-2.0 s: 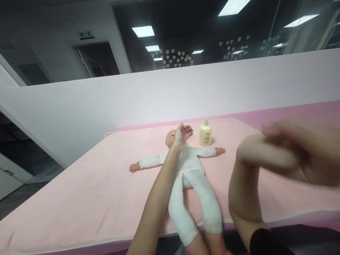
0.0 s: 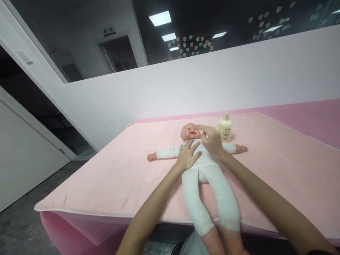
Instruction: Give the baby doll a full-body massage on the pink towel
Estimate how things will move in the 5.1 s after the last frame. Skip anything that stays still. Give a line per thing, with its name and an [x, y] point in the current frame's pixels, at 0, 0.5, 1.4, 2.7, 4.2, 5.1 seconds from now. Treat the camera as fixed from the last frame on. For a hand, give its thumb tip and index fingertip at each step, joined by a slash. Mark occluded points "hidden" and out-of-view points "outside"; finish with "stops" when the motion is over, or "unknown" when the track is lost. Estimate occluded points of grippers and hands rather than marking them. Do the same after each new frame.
left hand: [201, 151]/[200, 142] [180, 147]/[185, 143] [200, 157]/[206, 156] [190, 148]/[193, 145] [190, 148]/[191, 142] [195, 151]/[197, 146]
right hand: [206, 133]/[197, 128] [199, 156]/[190, 158] [201, 146]/[199, 141] [195, 155]/[190, 152] [199, 151]/[196, 145] [200, 151]/[197, 143]

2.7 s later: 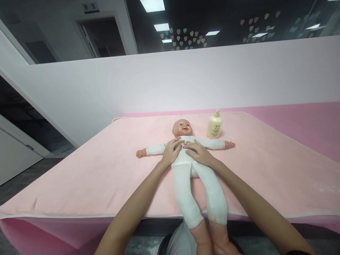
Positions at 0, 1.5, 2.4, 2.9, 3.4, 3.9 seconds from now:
right hand: [186, 151]/[181, 149] [191, 147]/[187, 141] [191, 147]/[188, 140] [191, 147]/[188, 140] [190, 148]/[186, 144] [193, 143]/[195, 138]

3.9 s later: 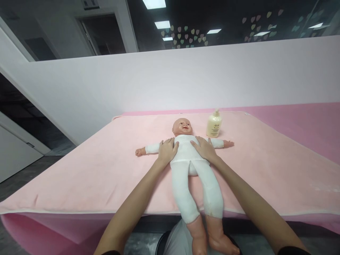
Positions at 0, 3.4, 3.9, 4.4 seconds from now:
left hand: [177, 142]/[177, 140] [166, 142]/[164, 145] stops

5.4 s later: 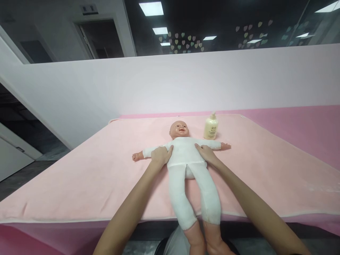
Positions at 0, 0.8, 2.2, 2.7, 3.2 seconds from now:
right hand: [195, 144]/[198, 152] [196, 144]/[197, 146] [214, 140]/[215, 137] [203, 145]/[197, 137] [211, 140]/[215, 129]

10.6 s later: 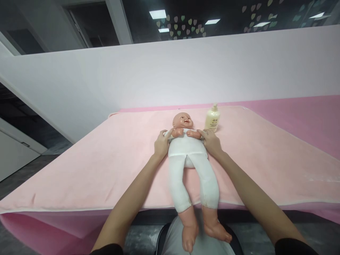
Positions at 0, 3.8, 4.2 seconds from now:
left hand: [167, 139]/[171, 129] [168, 139]/[170, 128] [162, 135]/[158, 126]
right hand: [205, 136]/[200, 129] [205, 138]/[199, 128] [214, 131]/[218, 124]

